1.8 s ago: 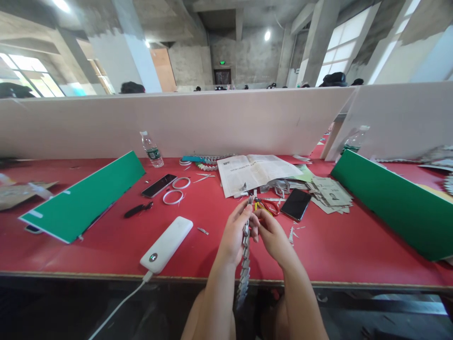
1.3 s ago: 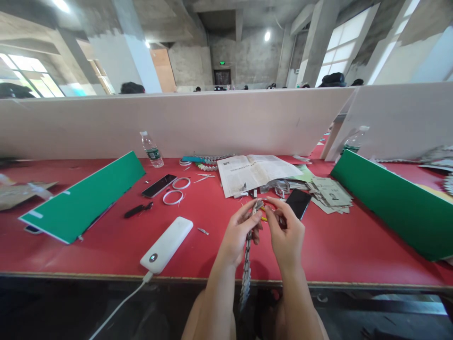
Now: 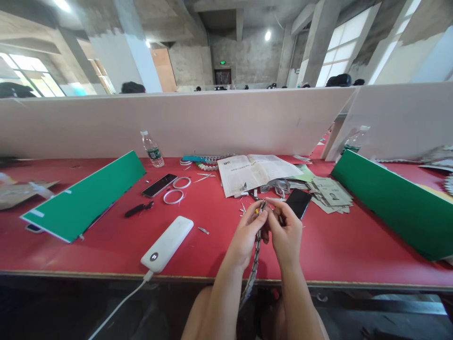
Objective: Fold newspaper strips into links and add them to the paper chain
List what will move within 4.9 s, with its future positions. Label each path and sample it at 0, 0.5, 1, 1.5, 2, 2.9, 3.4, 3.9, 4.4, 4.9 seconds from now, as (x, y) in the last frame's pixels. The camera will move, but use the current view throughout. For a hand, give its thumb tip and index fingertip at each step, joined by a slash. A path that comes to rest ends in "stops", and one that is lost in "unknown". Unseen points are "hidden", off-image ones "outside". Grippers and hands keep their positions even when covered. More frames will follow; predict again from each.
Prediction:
woven newspaper chain: (256, 259) (255, 263) (255, 268) (264, 275) (289, 281) (285, 267) (269, 257) (257, 258) (255, 259) (259, 259)
folded newspaper link: (263, 205) (269, 207) (271, 206) (280, 204) (299, 206) (284, 203) (270, 200) (260, 204) (266, 206) (265, 202)
left hand: (267, 209)/(268, 203) (270, 211)/(271, 203) (271, 211)/(272, 201) (284, 212)/(278, 198) (306, 216)/(296, 202) (285, 212)/(281, 201) (265, 206)/(264, 199) (253, 205)/(250, 197) (254, 204)/(250, 198) (264, 207)/(260, 198)
right hand: (269, 208)/(266, 202) (273, 211)/(269, 203) (273, 208)/(271, 204) (283, 207)/(280, 202) (304, 208)/(299, 206) (297, 211)/(288, 201) (278, 210)/(273, 194) (264, 207)/(263, 197) (269, 209)/(273, 200) (270, 207)/(271, 204)

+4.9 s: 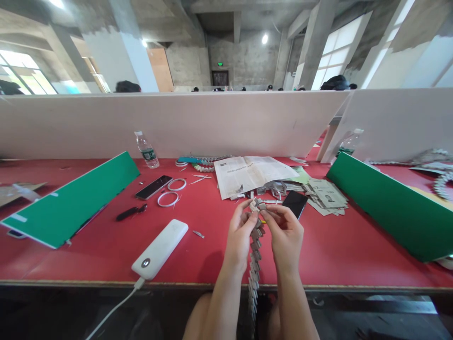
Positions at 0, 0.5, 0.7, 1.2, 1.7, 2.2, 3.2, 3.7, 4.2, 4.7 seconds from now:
left hand: (259, 210)/(256, 201) (261, 214)/(258, 200) (264, 216)/(260, 203) (263, 216)/(261, 206) (261, 212)/(261, 204) (262, 212)/(263, 205) (262, 212)/(263, 205) (268, 217)/(266, 201) (264, 221)/(269, 209) (254, 213)/(256, 199)
right hand: (266, 211)/(267, 208) (267, 212)/(265, 208) (268, 213)/(265, 209) (264, 214)/(259, 207) (265, 213)/(264, 211) (265, 212)/(265, 212) (266, 211)/(266, 211) (271, 212)/(269, 212) (266, 217)/(265, 221) (262, 216)/(265, 209)

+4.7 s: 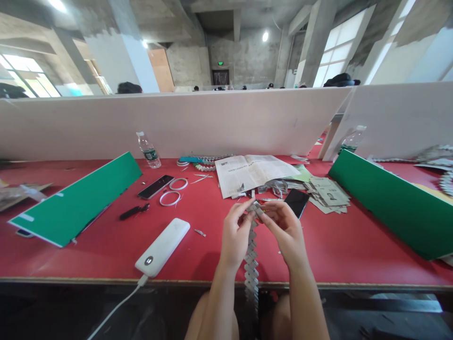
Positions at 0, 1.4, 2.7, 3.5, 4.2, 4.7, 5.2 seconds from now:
woven newspaper chain: (251, 261) (257, 264) (254, 275) (243, 261) (242, 261) (241, 260) (251, 264)
left hand: (255, 211)/(257, 197) (263, 220)/(262, 219) (257, 216)/(261, 226) (251, 210)/(256, 217) (251, 213)/(257, 218) (252, 215)/(257, 221) (265, 223)/(268, 234)
right hand: (263, 214)/(266, 207) (266, 217)/(266, 214) (264, 215)/(263, 215) (261, 226)/(258, 206) (260, 222)/(255, 209) (261, 218)/(255, 210) (263, 217)/(263, 224)

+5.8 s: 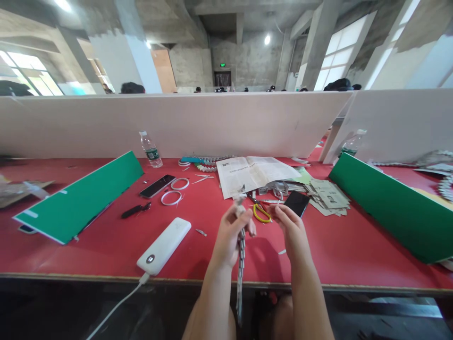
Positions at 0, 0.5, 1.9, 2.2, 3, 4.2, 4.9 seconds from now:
left hand: (250, 208)/(245, 221) (227, 198)/(237, 206) (241, 207)/(232, 210) (242, 206)/(237, 208) (249, 219)/(236, 215) (252, 210)/(239, 206) (249, 207)/(239, 205)
right hand: (276, 208)/(271, 207) (280, 193)/(284, 191) (252, 222)/(253, 219) (255, 216)/(257, 215) (257, 216)/(255, 207) (253, 217)/(252, 221) (252, 220)/(259, 222)

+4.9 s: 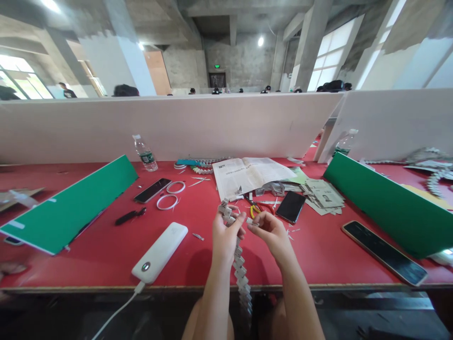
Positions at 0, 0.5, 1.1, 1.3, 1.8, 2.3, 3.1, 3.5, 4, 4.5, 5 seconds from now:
woven newspaper chain: (239, 263) (242, 255) (251, 262) (255, 260) (254, 261) (253, 261) (253, 261) (254, 261) (249, 263) stops
newspaper strip: (251, 221) (257, 216) (271, 220) (276, 220) (272, 215) (268, 215) (264, 212) (264, 213) (261, 214) (262, 216) (257, 211)
left hand: (246, 211)/(236, 208) (233, 204)/(247, 209) (266, 233)/(266, 213) (260, 222)/(265, 212) (249, 210)/(254, 213) (251, 210)/(254, 203) (255, 211)/(257, 207) (256, 212)/(258, 208) (256, 213)/(258, 210) (260, 215)/(264, 211) (256, 212)/(257, 206)
right hand: (248, 224)/(255, 225) (258, 216)/(259, 209) (273, 222)/(274, 219) (278, 222)/(277, 218) (274, 215)/(273, 209) (269, 216)/(269, 211) (268, 218)/(266, 213) (269, 218)/(271, 211) (266, 221)/(273, 215) (267, 220)/(265, 209) (265, 219)/(260, 209)

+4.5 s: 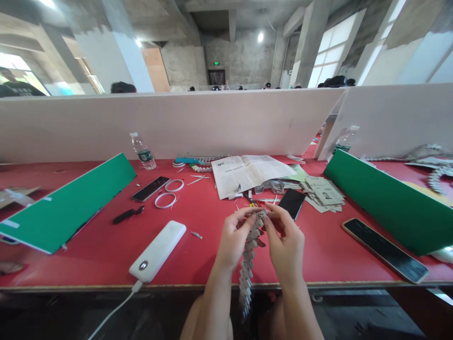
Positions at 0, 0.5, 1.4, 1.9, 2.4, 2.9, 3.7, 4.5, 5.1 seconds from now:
left hand: (259, 213)/(263, 209) (255, 210)/(256, 203) (257, 211)/(256, 208) (257, 213)/(257, 209) (261, 215)/(263, 208) (258, 214)/(260, 209) (261, 215)/(261, 206) (260, 220)/(265, 210) (253, 212)/(254, 200)
right hand: (266, 218)/(265, 207) (264, 217)/(259, 206) (263, 217)/(268, 214) (263, 217)/(268, 216) (266, 216)/(274, 219) (265, 216)/(279, 225) (266, 217)/(278, 228) (265, 219)/(277, 225) (262, 219)/(264, 218)

